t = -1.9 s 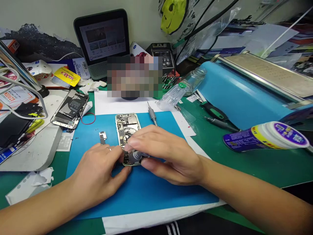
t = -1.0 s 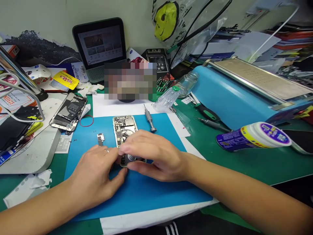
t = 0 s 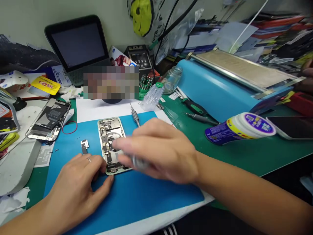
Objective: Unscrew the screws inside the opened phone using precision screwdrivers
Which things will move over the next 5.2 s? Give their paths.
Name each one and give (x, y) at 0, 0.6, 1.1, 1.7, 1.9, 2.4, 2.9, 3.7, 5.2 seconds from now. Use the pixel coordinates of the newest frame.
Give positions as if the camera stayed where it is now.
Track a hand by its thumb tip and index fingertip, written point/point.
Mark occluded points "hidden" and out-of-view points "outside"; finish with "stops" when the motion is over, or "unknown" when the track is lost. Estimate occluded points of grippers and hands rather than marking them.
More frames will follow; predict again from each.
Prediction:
grey precision screwdriver: (138, 161) (126, 137) (117, 121) stops
dark grey precision screwdriver: (135, 117) hidden hidden (127, 118) (125, 125) (115, 143) (114, 150) (112, 156) (109, 158)
left hand: (108, 173)/(102, 179) (106, 174)/(100, 179) (106, 174)/(100, 179) (106, 174)/(101, 179) (107, 174)/(101, 179) (108, 174)/(102, 177) (111, 185)/(119, 175) (113, 187)/(117, 183) (113, 186)/(115, 188)
right hand: (124, 159)/(114, 152) (123, 117)/(121, 118) (127, 114)/(128, 117) (130, 116)/(121, 117) (125, 128)/(119, 121) (119, 149)/(120, 117) (116, 155)/(109, 134) (116, 161)/(105, 145) (115, 163)/(97, 146)

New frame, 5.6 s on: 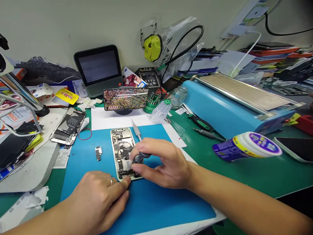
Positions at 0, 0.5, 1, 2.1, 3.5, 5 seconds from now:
dark grey precision screwdriver: (138, 159) (139, 154) (136, 158) (133, 163) stops
left hand: (128, 191)/(129, 193) (127, 190)/(130, 190) (128, 190)/(129, 191) (128, 192)/(132, 187) (128, 192)/(133, 186) (127, 192)/(126, 197)
right hand: (135, 167)/(134, 150) (134, 162)/(136, 145) (132, 168)/(132, 153) (131, 169)/(129, 160) (133, 168)/(127, 157) (132, 166)/(129, 162)

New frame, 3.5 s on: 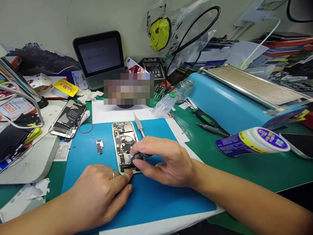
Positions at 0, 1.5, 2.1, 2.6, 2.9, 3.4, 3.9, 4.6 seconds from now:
left hand: (130, 185)/(135, 179) (129, 185)/(127, 189) (129, 184)/(124, 194) (131, 185)/(130, 188) (131, 185)/(130, 188) (131, 185)/(129, 189) (130, 185)/(131, 186) (130, 184)/(130, 185)
right hand: (136, 162)/(130, 151) (135, 160)/(133, 155) (134, 166)/(130, 161) (133, 164)/(131, 156) (133, 164)/(133, 157) (137, 161)/(133, 156) stops

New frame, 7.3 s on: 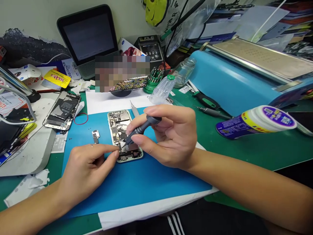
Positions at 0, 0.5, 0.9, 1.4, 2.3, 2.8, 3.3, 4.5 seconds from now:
dark grey precision screwdriver: (139, 129) (138, 128) (138, 129) (137, 131) (113, 149) (114, 146) (114, 147) (117, 139)
left hand: (116, 152)/(121, 152) (116, 154)/(118, 155) (113, 152)/(108, 158) (115, 163)/(116, 160) (125, 176)/(119, 173) (125, 175)/(118, 180) (125, 174)/(119, 177) (126, 176)/(122, 166)
right hand: (134, 139)/(148, 117) (134, 134)/(145, 116) (134, 136)/(147, 118) (133, 138)/(146, 116) (116, 153)/(109, 147) (116, 150)/(105, 143) (115, 153)/(106, 146) (120, 147)/(109, 128)

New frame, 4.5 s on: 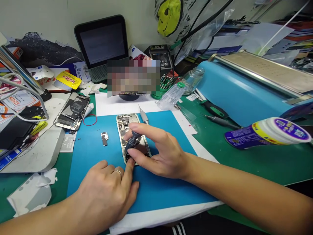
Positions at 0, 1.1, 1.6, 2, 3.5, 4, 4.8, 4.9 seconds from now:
dark grey precision screwdriver: (133, 140) (146, 134) (156, 127) (153, 125) (151, 118) (150, 118) stops
left hand: (137, 179)/(131, 169) (127, 158)/(124, 153) (122, 152)/(119, 156) (120, 154)/(122, 155) (135, 191)/(143, 169) (139, 190)/(143, 168) stops
right hand: (133, 149)/(128, 129) (140, 144)/(147, 119) (144, 140)/(159, 113) (145, 136)/(160, 110) (157, 116)/(148, 120) (133, 109)/(133, 104) (138, 101)/(137, 86) (137, 101)/(137, 85)

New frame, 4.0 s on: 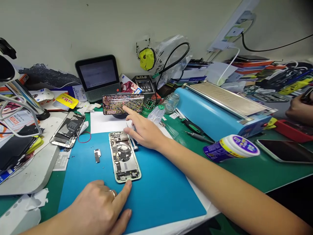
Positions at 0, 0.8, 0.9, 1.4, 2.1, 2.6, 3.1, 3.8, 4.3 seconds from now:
right hand: (124, 128)/(125, 123) (128, 122)/(128, 108) (128, 122)/(128, 107) (126, 132)/(121, 121) (130, 122)/(128, 112) (132, 122)/(131, 119) (134, 120)/(128, 114) (126, 174)/(115, 172) unknown

